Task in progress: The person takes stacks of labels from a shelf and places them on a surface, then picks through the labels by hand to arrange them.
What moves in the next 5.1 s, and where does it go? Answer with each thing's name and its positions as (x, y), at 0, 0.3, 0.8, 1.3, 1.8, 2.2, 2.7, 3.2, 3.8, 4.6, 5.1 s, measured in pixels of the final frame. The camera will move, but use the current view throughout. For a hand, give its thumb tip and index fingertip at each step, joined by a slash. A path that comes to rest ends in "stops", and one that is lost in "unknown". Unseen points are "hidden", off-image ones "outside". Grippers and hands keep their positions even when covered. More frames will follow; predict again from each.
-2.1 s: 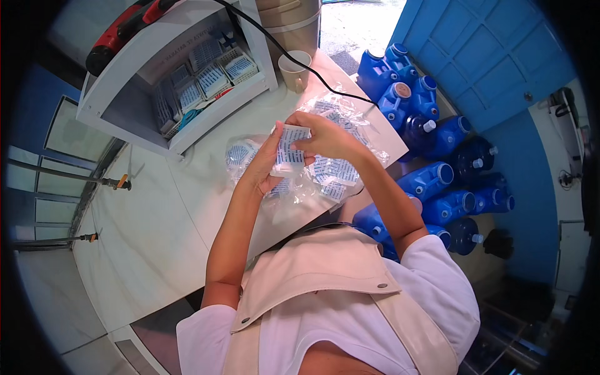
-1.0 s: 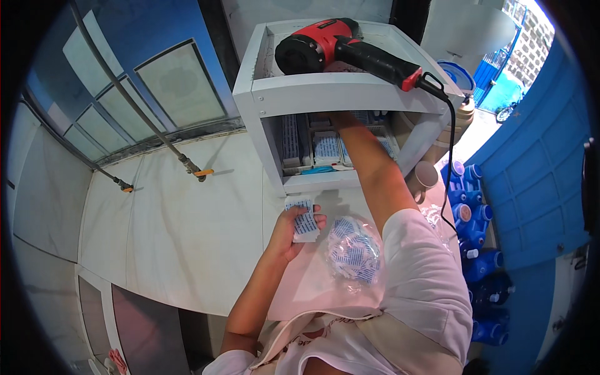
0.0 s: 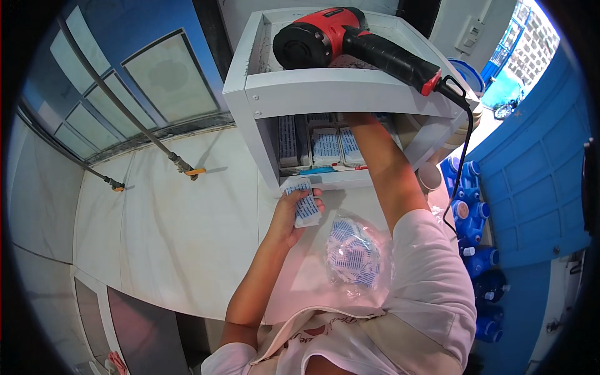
small stack of white printed labels: (302, 202) (304, 201) (310, 218) (315, 200) (312, 181) (304, 139) (316, 154) (322, 258) (306, 215) hidden hidden
thick stack of white printed labels: hidden hidden (335, 195) (343, 209) (359, 214) (369, 216) (381, 219) (343, 241) (359, 221) (371, 216) (358, 129)
stack of blue labels: hidden hidden (316, 201) (327, 194) (338, 188) (329, 173) (318, 157) (308, 142) stops
left hand: (305, 192)/(311, 187) (310, 188)/(314, 185) (317, 183)/(329, 187) (334, 202)/(338, 195) (333, 187)/(331, 175) (297, 142)/(300, 130) (331, 163)/(317, 143) (339, 214)/(357, 227) (308, 200)/(318, 198) (311, 84)/(305, 79) (307, 91)/(300, 85)
right hand: (336, 88)/(333, 76) (351, 81)/(348, 67) (342, 192)/(324, 178) (356, 209)/(347, 198) (371, 221)/(366, 209) (382, 223)/(376, 214) (394, 223)/(395, 200) (355, 243)/(347, 217) (374, 224)/(369, 202) (384, 221)/(383, 206) (366, 131)/(372, 111)

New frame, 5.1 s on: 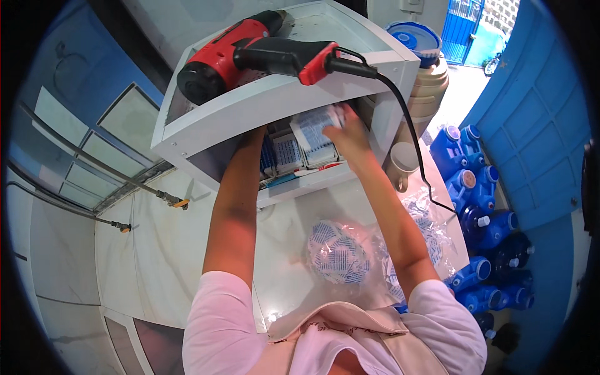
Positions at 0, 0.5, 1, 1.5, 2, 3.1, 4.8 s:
left hand: (271, 100)/(263, 95) (281, 108)/(272, 103) (278, 103)/(269, 97) (268, 107)/(260, 101) (270, 108)/(261, 102) (272, 108)/(262, 100) (273, 102)/(264, 93)
right hand: (325, 128)/(328, 105) (284, 102)/(286, 96) (272, 118)/(274, 105) (279, 98)/(276, 87) (279, 96)/(278, 86) (284, 94)/(284, 86) (288, 103)/(286, 89)

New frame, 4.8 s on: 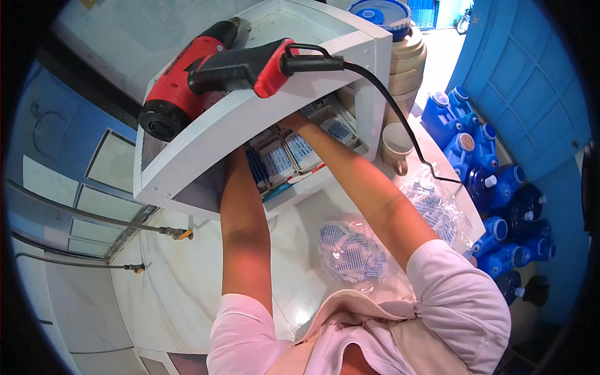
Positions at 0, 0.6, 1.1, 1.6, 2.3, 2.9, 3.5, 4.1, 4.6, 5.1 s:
gathered bunch of white printed labels: hidden hidden hidden hidden (415, 205) (383, 201) (389, 217) (385, 224) (379, 239) (382, 238)
left hand: (250, 112)/(239, 105) (273, 124)/(264, 115) (408, 251)/(418, 232) (379, 267)/(396, 245) (406, 212)/(403, 208) (375, 198)/(375, 201) (382, 211)/(387, 209) (378, 221)/(369, 205) (376, 221)/(375, 204) (391, 238)/(391, 220)
right hand: (264, 111)/(259, 96) (380, 186)/(368, 181) (422, 229)/(419, 212) (413, 236)/(412, 222) (423, 213)/(420, 205) (422, 216)/(420, 204) (406, 225)/(401, 214) (403, 234)/(404, 216) (413, 236)/(417, 219) (405, 234)/(414, 219)

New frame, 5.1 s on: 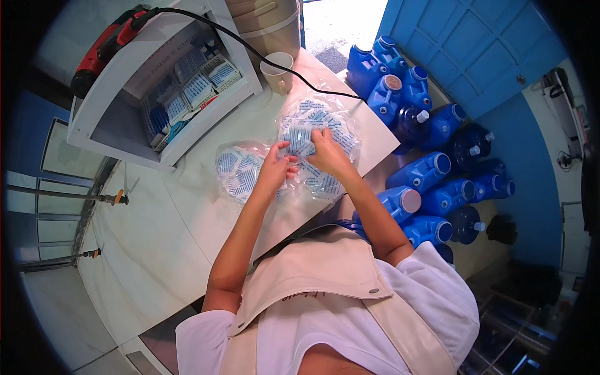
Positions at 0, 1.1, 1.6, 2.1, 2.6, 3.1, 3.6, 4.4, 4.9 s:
gathered bunch of white printed labels: (280, 161) (267, 123) (254, 129) (264, 131) (259, 134) (263, 134) (261, 130) (255, 135) (243, 141)
left hand: (288, 159)/(288, 143) (270, 118)/(256, 105) (252, 124)/(244, 118) (267, 128)/(260, 119) (260, 126)/(260, 107) (268, 132)/(260, 117) (265, 132)/(252, 116) (253, 128)/(250, 113) (249, 130)/(243, 114)
right hand: (308, 156)/(315, 141) (292, 130)/(300, 133) (316, 116)/(311, 116) (281, 138)/(290, 136) (282, 146)/(286, 145) (287, 138)/(288, 122) (298, 126)/(297, 117) (284, 137)/(285, 129) (295, 129)/(294, 125)

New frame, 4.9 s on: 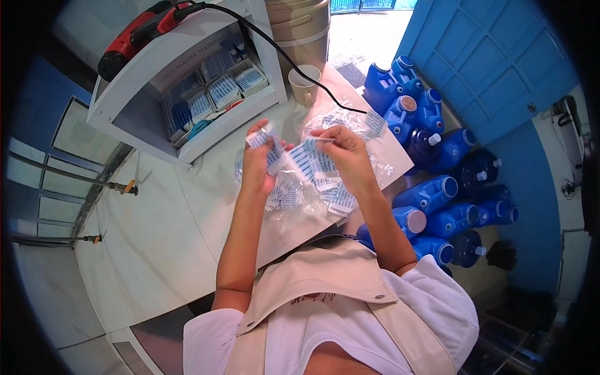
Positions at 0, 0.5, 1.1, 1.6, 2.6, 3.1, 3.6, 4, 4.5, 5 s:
gathered bunch of white printed labels: (266, 147) (292, 157) (283, 162) (306, 150) (284, 161) (286, 155) (277, 161) (270, 172) (284, 157) (299, 142)
single white printed label: (375, 123) (375, 123) (375, 123) (375, 123) (384, 117) (295, 150) hidden hidden hidden hidden
left hand: (274, 138)/(268, 121) (285, 133)/(309, 137) (291, 160)/(291, 135) (297, 131)/(302, 125) (287, 152)/(276, 136) (287, 147)/(275, 131) (275, 151)/(273, 137) (273, 160)/(266, 143) (292, 149)/(281, 129) (307, 133)/(299, 117)
right hand: (320, 141)/(320, 137) (306, 139)/(303, 134) (318, 125)/(317, 117) (316, 135)/(322, 118) (386, 116)/(387, 107) (299, 151)/(295, 143) (287, 162)/(287, 143) (331, 151)/(341, 138) (328, 144)/(328, 136) (326, 143)/(323, 134)

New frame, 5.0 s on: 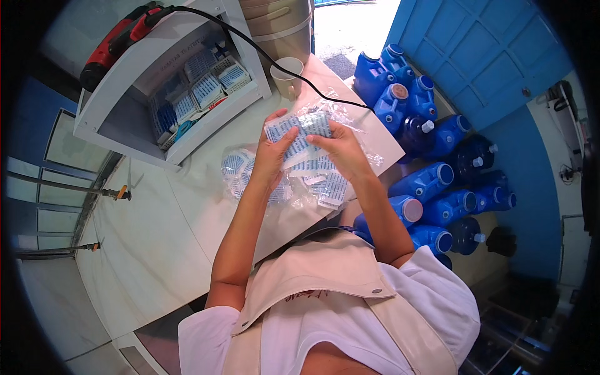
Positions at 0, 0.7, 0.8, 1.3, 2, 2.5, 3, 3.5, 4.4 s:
gathered bunch of white printed labels: (283, 136) (279, 155) (276, 158) (263, 164) (290, 155) (277, 154) (280, 165) (295, 171) (284, 158)
left hand: (291, 127)/(283, 111) (274, 137)/(280, 127) (276, 139)/(279, 126) (262, 150)/(261, 139) (302, 156)/(299, 142) (284, 133)/(290, 126) (287, 159)/(287, 137) (300, 167)/(293, 146) (271, 137)/(271, 128)
right hand: (311, 136)/(307, 126) (286, 136)/(282, 126) (281, 138)/(280, 129) (275, 165)/(276, 152) (326, 142)/(327, 135) (306, 130)/(301, 123) (327, 152)/(323, 136) (325, 150)/(324, 143) (311, 141)/(309, 138)

